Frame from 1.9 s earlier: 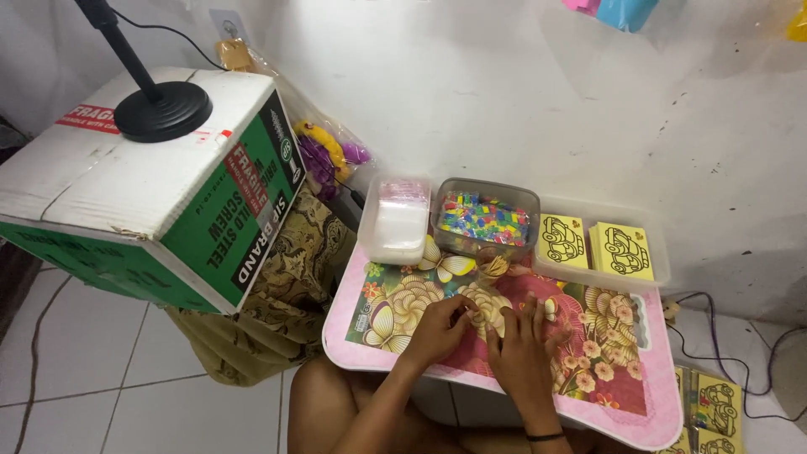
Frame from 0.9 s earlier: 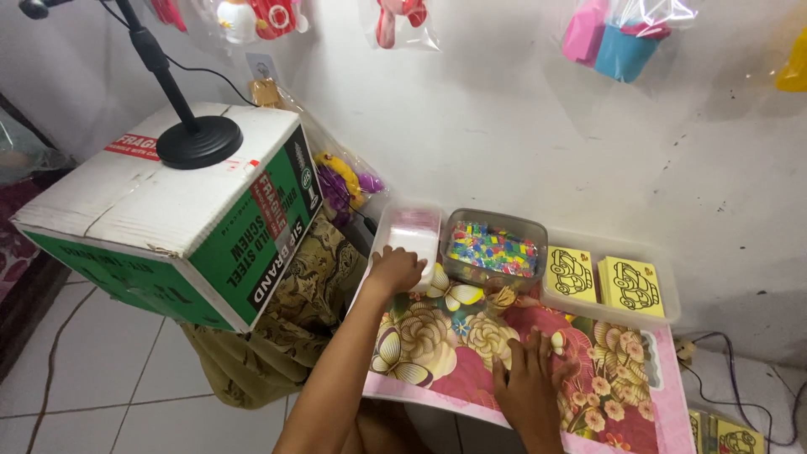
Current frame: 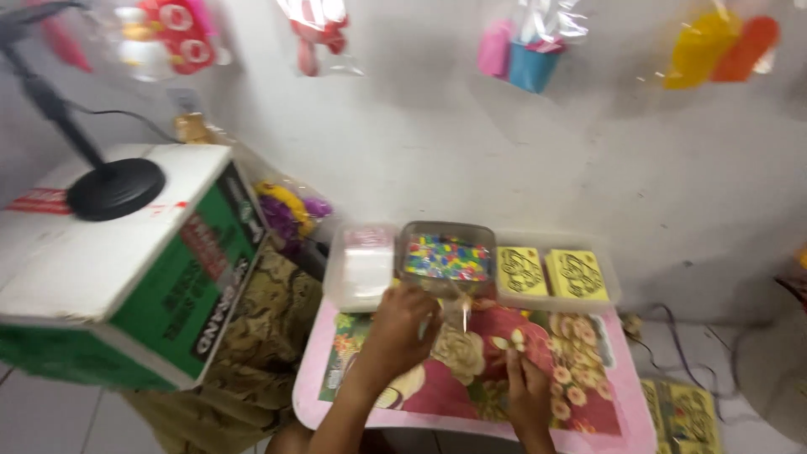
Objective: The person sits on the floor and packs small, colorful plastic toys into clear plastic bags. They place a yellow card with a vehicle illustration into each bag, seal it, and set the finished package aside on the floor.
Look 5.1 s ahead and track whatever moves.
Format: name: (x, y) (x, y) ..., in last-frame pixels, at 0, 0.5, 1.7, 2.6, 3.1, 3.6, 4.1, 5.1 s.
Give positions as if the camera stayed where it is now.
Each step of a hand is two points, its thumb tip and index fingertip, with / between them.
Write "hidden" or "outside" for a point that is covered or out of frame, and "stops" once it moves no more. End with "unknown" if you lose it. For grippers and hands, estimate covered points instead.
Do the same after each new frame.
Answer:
clear plastic bag: (451, 313) (490, 389) (476, 364) (482, 353) (482, 343) (485, 345) (484, 344) (478, 341)
yellow card with car drawing: (579, 275) (579, 275) (579, 275) (579, 275) (579, 275) (579, 275) (576, 271) (585, 253)
left hand: (434, 319)/(435, 322) (475, 383)/(477, 379) (463, 350)/(462, 354) stops
right hand: (512, 355)/(494, 366) (506, 361)/(521, 339) (493, 360)/(507, 331) (513, 345)/(518, 326) (550, 304)/(553, 307) (563, 293)/(580, 278) (581, 285)/(585, 295) (599, 278)/(601, 278)

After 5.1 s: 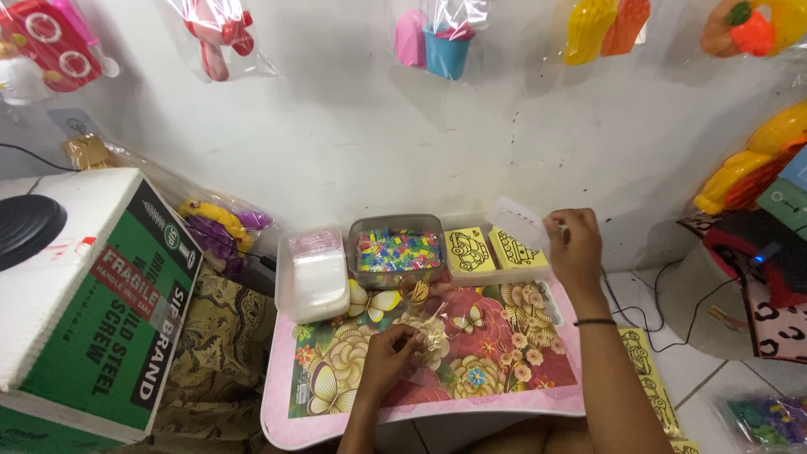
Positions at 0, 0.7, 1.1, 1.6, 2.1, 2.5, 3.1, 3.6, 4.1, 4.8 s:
clear plastic bag: (435, 325) (442, 327) (438, 338) (444, 338) stops
yellow card with car drawing: (520, 223) (504, 303) (510, 294) (502, 301) (497, 302) (489, 312) (472, 325) (465, 321) (462, 327) (459, 327)
left hand: (421, 340)/(422, 340) (421, 340)/(423, 340) (423, 347)/(424, 348) (428, 349)/(427, 348) (431, 352)/(430, 347) (428, 344)/(428, 342) (427, 343)/(428, 340) (424, 345)/(430, 336) (420, 339)/(427, 332) (422, 334)/(429, 323)
right hand: (536, 244)/(537, 244) (523, 314)/(533, 301) (529, 310)/(541, 295) (519, 309)/(533, 298) (518, 309)/(529, 302) (509, 314)/(519, 303) (491, 318)/(497, 307) (495, 316)/(499, 315) (491, 320)/(491, 310) (479, 326)/(490, 305)

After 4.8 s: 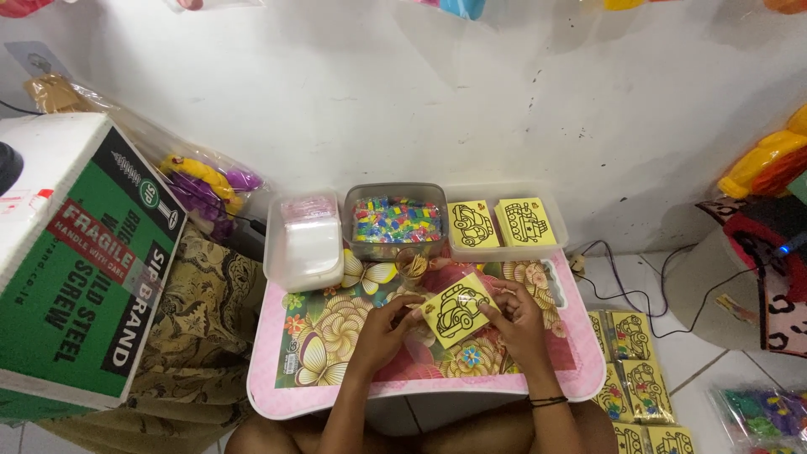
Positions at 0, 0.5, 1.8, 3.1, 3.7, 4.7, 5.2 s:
clear plastic bag: (446, 315) (451, 305) (448, 312) (445, 315) (445, 318) (445, 307) (416, 310)
yellow card with car drawing: (458, 310) (460, 297) (444, 311) (432, 316) (434, 321) (428, 308) (403, 314)
left hand: (417, 313)/(425, 301) (420, 313)/(415, 321) (413, 310)/(411, 328) (408, 312)/(416, 316) (413, 321)/(419, 324) (406, 307)/(407, 318) (380, 315)/(386, 316)
right hand: (479, 307)/(491, 285) (492, 303)/(495, 289) (482, 308)/(477, 298) (478, 317)/(466, 306) (476, 316)/(465, 306) (503, 303)/(496, 297) (507, 292)/(494, 296)

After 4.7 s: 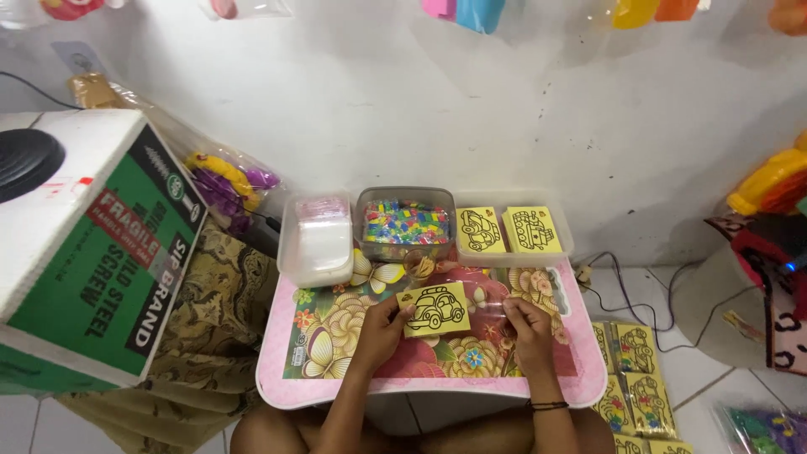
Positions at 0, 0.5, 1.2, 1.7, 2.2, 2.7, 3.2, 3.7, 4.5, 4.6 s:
clear plastic bag: (450, 309) (422, 311) (422, 318) (420, 316) (420, 316) (421, 317) (424, 315) stops
yellow card with car drawing: (434, 309) (409, 313) (413, 319) stops
small packet of colorful pieces: hidden hidden hidden hidden (410, 229) (423, 219) (486, 295) (464, 305) stops
left hand: (412, 307)/(413, 318) (387, 313)/(392, 315) (391, 316)/(395, 320) (391, 314)/(392, 322) (390, 314)/(392, 321) (391, 315)/(392, 323) (394, 315)/(394, 320) (386, 314)/(394, 310) (391, 315)/(399, 317) (390, 315)/(397, 316)
right hand: (507, 307)/(500, 301) (511, 297)/(499, 300) (418, 237)/(418, 236) (417, 234)/(424, 243) (416, 233)/(424, 244) (429, 222)/(424, 209) (492, 304)/(497, 283) (472, 306)/(474, 291) (469, 310)/(473, 296) (468, 312)/(471, 297)

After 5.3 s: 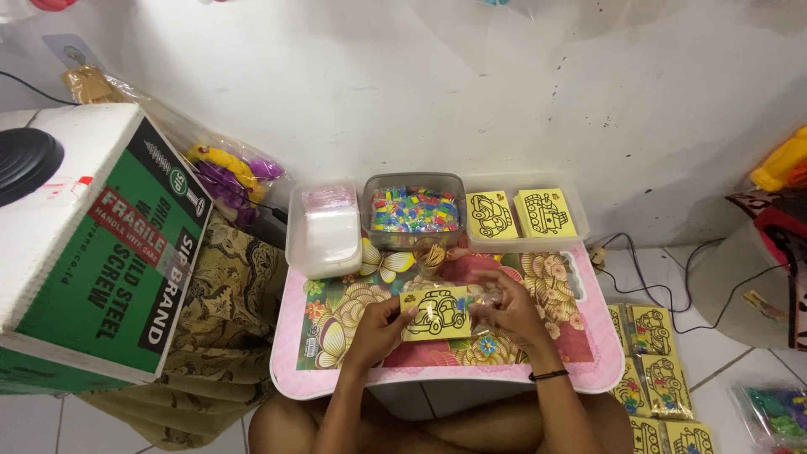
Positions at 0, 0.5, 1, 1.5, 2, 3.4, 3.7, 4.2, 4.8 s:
small packet of colorful pieces: (464, 306) (453, 312) (451, 316) (450, 321) (449, 319) (439, 316) (438, 325) (439, 331) (438, 311)
right hand: (468, 307)/(474, 271) (465, 320)/(466, 287) (458, 324)/(459, 300) (465, 328)/(464, 304) (467, 324)/(465, 307) (462, 314)/(474, 318) (455, 320)/(468, 323) (461, 331)/(459, 318) (464, 320)/(461, 314)

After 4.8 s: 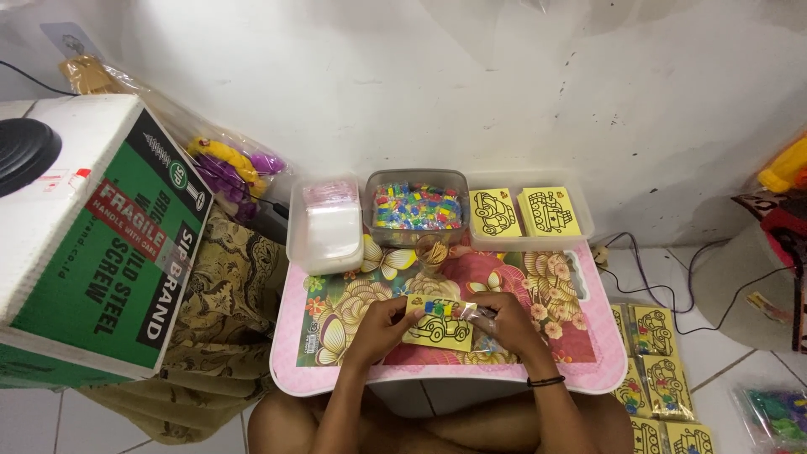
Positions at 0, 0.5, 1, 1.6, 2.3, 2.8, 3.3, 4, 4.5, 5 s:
clear plastic bag: (448, 323) (448, 323) (451, 327) (452, 327) (452, 325) (446, 299) (443, 300) (443, 306) stops
yellow card with car drawing: (439, 323) (439, 323) (442, 327) (443, 327) (443, 325) (432, 300) (430, 302) stops
small packet of colorful pieces: (440, 309) (436, 308) (430, 310) (432, 310) (428, 305) (414, 289) stops
left hand: (422, 313)/(412, 328) (425, 313)/(409, 331) (426, 315)/(409, 331) (426, 317)/(404, 332) (423, 315)/(408, 330) (408, 300)/(418, 302) (406, 300)/(412, 300) stops
right hand: (466, 319)/(463, 313) (464, 319)/(463, 311) (454, 318)/(467, 320) (456, 316)/(460, 310) (458, 311)/(462, 307) (505, 280)/(495, 284) (493, 286)/(493, 300) (502, 271)/(504, 259) (437, 258)/(426, 256) (431, 270)/(425, 265)

